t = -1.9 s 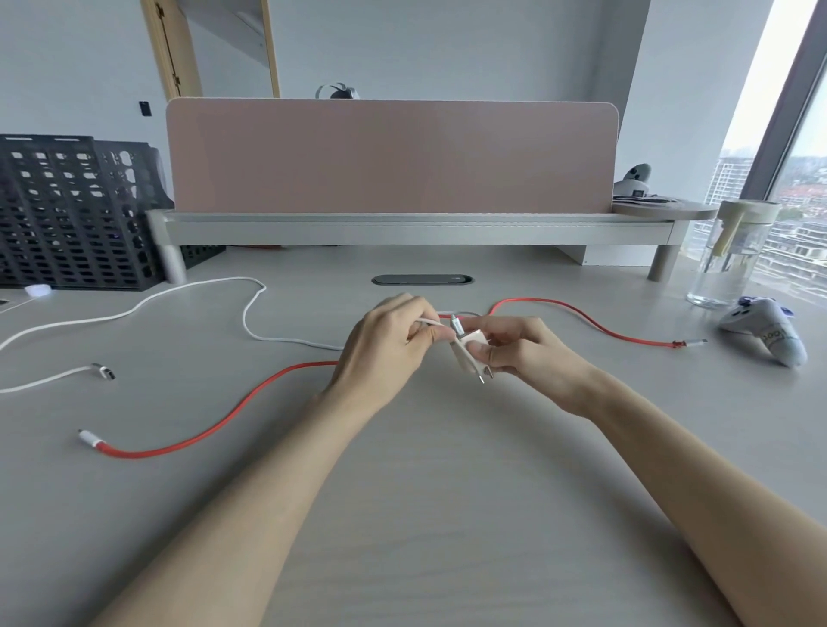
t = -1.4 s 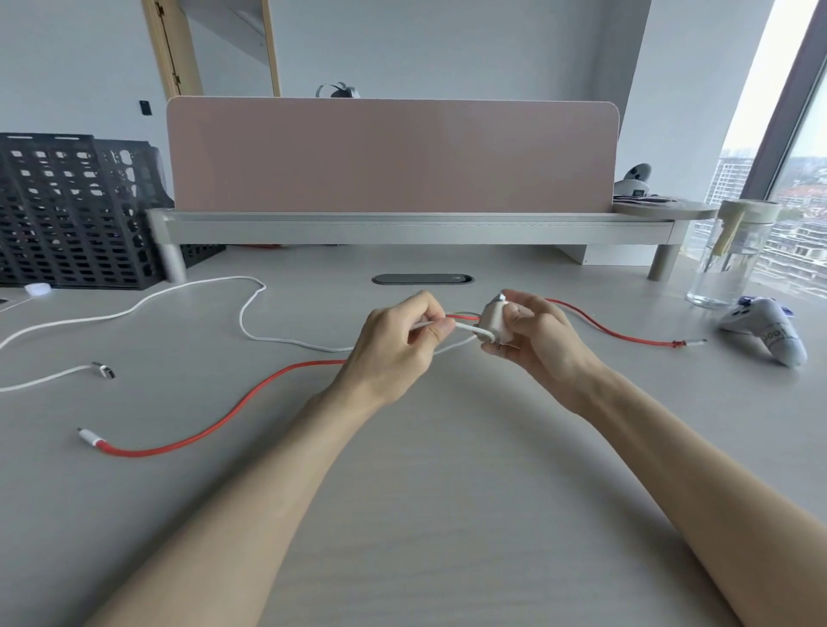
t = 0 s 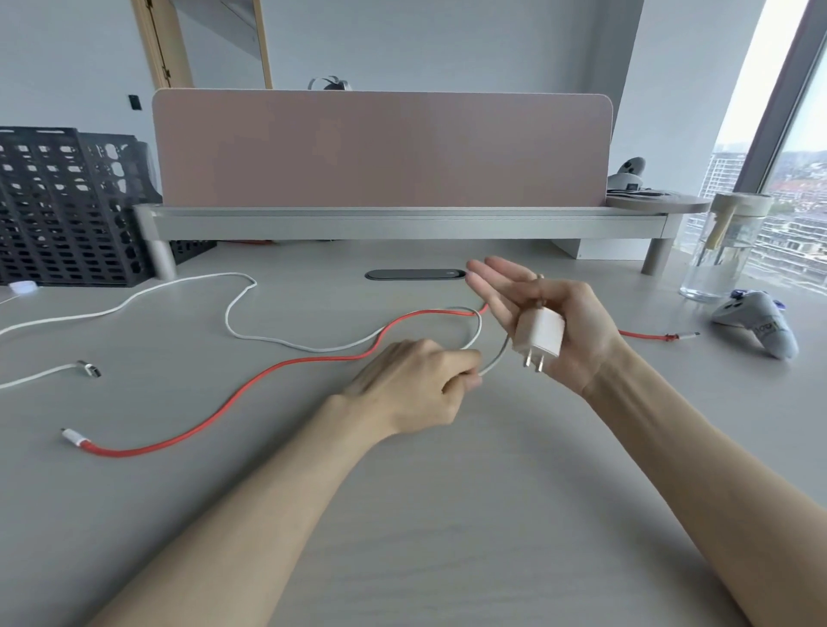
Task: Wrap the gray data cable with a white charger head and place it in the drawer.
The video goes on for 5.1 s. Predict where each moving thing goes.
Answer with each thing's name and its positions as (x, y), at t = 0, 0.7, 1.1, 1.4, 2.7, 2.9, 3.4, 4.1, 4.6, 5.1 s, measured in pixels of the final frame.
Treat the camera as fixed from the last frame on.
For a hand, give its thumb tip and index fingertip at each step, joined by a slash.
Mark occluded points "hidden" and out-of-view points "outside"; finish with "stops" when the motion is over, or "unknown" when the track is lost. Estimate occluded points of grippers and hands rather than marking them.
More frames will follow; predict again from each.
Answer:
gray data cable with white charger head: (536, 328) (530, 376) (523, 352) (539, 328) (517, 357) (527, 323) (557, 315) (499, 394) (495, 397) (522, 320)
left hand: (475, 374)/(453, 379) (472, 316)/(463, 318) (464, 339)/(477, 362) (485, 367)/(481, 378) (467, 352)/(464, 355) (484, 363)/(480, 368) (487, 368)/(457, 376) (484, 330)/(457, 324) (485, 328)/(461, 325) (458, 371)/(465, 386)
right hand: (508, 297)/(480, 268) (471, 290)/(448, 392) (484, 283)/(441, 312) (526, 290)/(485, 271) (523, 243)/(424, 339) (578, 229)/(460, 264) (624, 235)/(514, 281) (477, 279)/(419, 420) (473, 273)/(414, 424) (585, 232)/(470, 274)

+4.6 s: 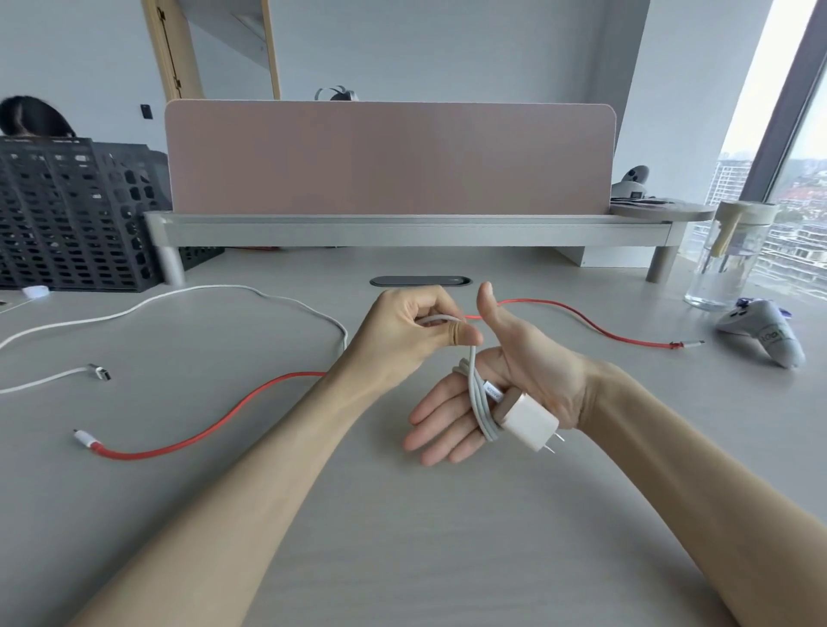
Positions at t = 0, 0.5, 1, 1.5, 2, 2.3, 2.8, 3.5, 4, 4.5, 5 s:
gray data cable with white charger head: (498, 403) (525, 327) (500, 393) (491, 404) (497, 395) (524, 329) (488, 402) (479, 375) (511, 336) (526, 331) (542, 332)
left hand: (488, 335)/(465, 332) (461, 377)/(469, 393) (488, 364)/(462, 363) (477, 346)/(465, 334) (459, 333)/(454, 335) (477, 374)/(477, 383) (470, 345)/(462, 347) (444, 330)/(443, 355) (452, 367)/(465, 375) (476, 362)/(456, 375) (454, 375)/(432, 377)
right hand: (476, 281)/(417, 430) (588, 241)/(474, 281) (487, 290)/(443, 413) (467, 294)/(422, 424) (483, 278)/(416, 410) (564, 236)/(457, 290) (472, 294)/(424, 426) (450, 319)/(431, 358) (509, 283)/(476, 300) (537, 281)/(488, 305) (526, 281)/(525, 287)

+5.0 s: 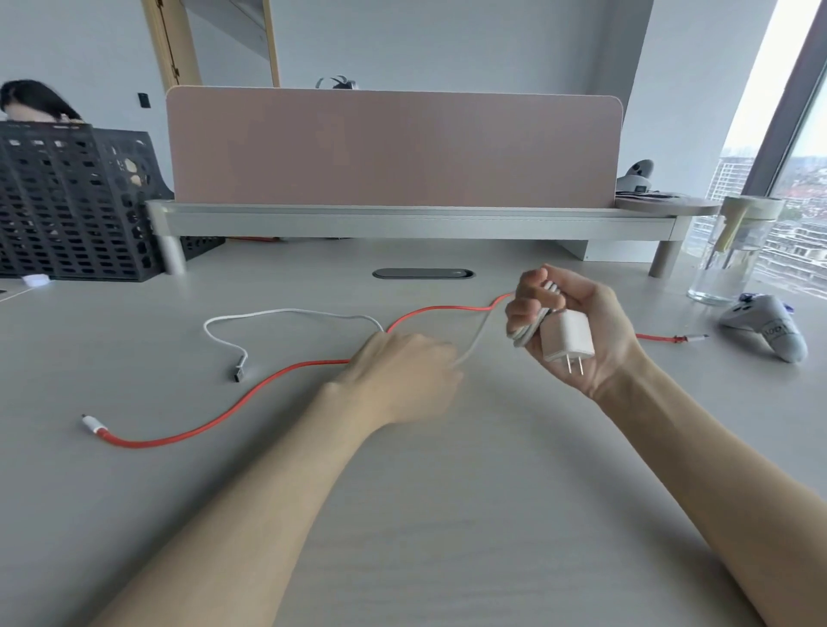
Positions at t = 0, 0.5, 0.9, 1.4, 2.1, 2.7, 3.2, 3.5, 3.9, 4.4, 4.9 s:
gray data cable with white charger head: (549, 323) (504, 330) (514, 341) (494, 406) (492, 415) (484, 407) (451, 357) (460, 369) (530, 319) (499, 379) (492, 378)
left hand: (460, 366)/(437, 368) (460, 354)/(469, 339) (491, 360)/(470, 363) (435, 315)/(438, 321) (426, 295)/(443, 294) (431, 260)/(437, 268) (413, 255)/(415, 264) (437, 285)/(439, 304) (493, 370)/(485, 379) (483, 334)/(466, 340) (474, 330)/(456, 340)
right hand: (534, 272)/(534, 278) (500, 261)/(477, 294) (513, 265)/(458, 319) (453, 312)/(448, 437) (447, 312)/(435, 452) (416, 381)/(440, 408) (419, 375)/(460, 400) (406, 378)/(443, 415) (516, 273)/(481, 265) (485, 276)/(439, 384) (473, 288)/(444, 377)

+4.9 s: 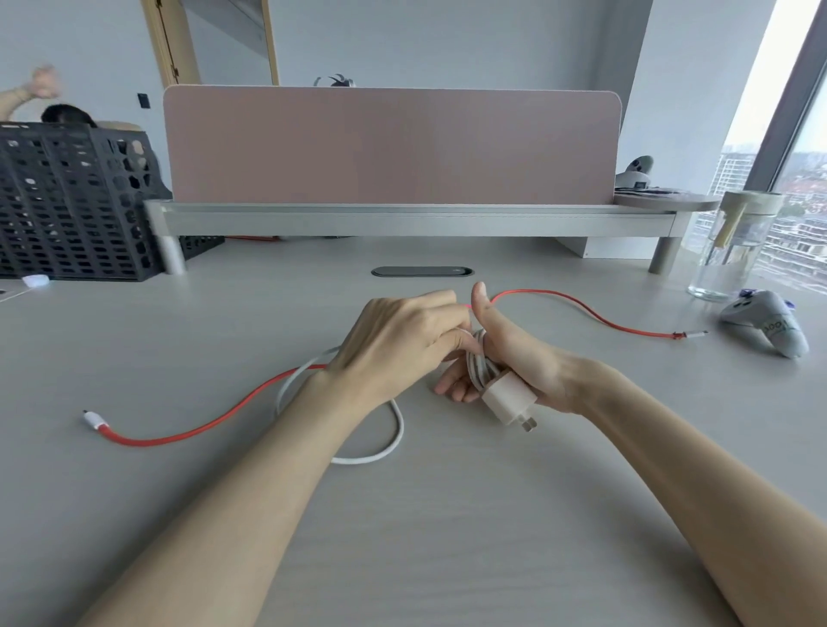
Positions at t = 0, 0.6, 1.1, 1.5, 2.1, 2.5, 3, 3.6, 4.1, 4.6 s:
gray data cable with white charger head: (488, 375) (498, 326) (507, 337) (484, 384) (490, 382) (491, 392) (504, 325) (507, 350) (499, 386) (530, 341)
left hand: (470, 327)/(453, 337) (473, 354)/(464, 376) (483, 339)/(461, 341) (472, 323)/(456, 330) (479, 321)/(464, 328) (470, 327)/(472, 334) (477, 355)/(478, 379) (480, 329)/(464, 341) (482, 333)/(478, 344) (487, 318)/(513, 333)
right hand: (469, 284)/(442, 375) (527, 242)/(439, 292) (511, 251)/(444, 334) (468, 283)/(430, 402) (474, 279)/(437, 400) (471, 286)/(449, 419) (508, 260)/(454, 291) (504, 262)/(450, 355) (451, 326)/(464, 403) (481, 307)/(499, 329)

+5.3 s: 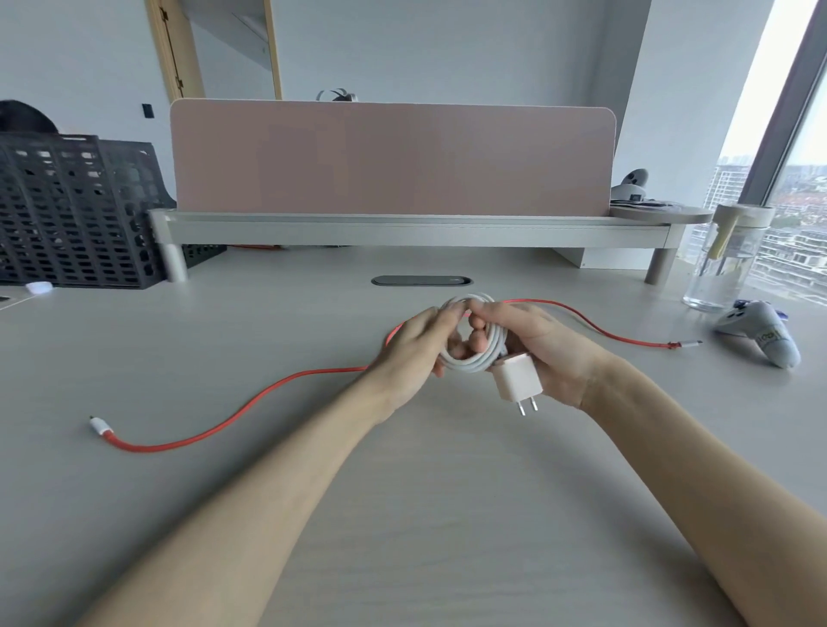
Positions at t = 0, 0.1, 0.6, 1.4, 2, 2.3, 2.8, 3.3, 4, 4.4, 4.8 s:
gray data cable with white charger head: (478, 344) (467, 343) (471, 350) (481, 348) (479, 348) (468, 353) (476, 346) (472, 383) (474, 374) (478, 364) (471, 371)
left hand: (463, 303)/(479, 323) (452, 305)/(461, 329) (424, 292)/(426, 321) (461, 327)/(453, 336) (465, 328)/(444, 333) (459, 336)/(456, 331) (447, 295)/(492, 334) (439, 319)/(446, 332) (443, 377)/(458, 368) (443, 338)/(448, 343) (411, 308)/(419, 316)
right hand: (466, 306)/(475, 344) (459, 308)/(466, 348) (462, 298)/(471, 339) (474, 307)/(486, 342) (470, 308)/(468, 335) (462, 314)/(466, 349) (471, 304)/(474, 334) (460, 350)/(469, 371) (466, 342)/(468, 360) (465, 335)/(460, 349) (449, 337)/(451, 360)

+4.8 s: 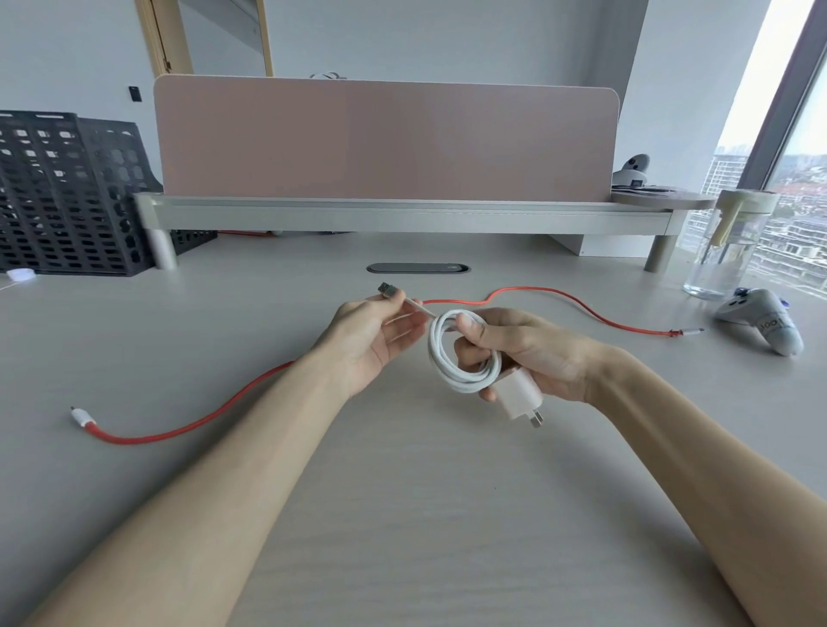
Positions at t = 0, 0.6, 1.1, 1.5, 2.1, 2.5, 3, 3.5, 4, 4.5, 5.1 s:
gray data cable with white charger head: (470, 359) (484, 353) (473, 361) (483, 339) (479, 345) (474, 347) (470, 343) (466, 345) (450, 334) (637, 359) outside
left hand: (408, 294)/(416, 302) (470, 331)/(484, 316) (451, 343)/(456, 347) (471, 338)/(474, 329) (435, 310)/(449, 323) (463, 312)/(454, 319) (458, 322)/(454, 316) (462, 325)/(465, 314) (449, 317)/(436, 315) (629, 320)/(625, 362) outside
right hand: (448, 324)/(450, 348) (468, 320)/(457, 332) (460, 333)/(449, 337) (474, 302)/(459, 318) (476, 305)/(471, 321) (466, 306)/(460, 320) (471, 306)/(463, 323) (458, 305)/(456, 316) (453, 323)/(449, 336) (644, 360)/(649, 381) outside

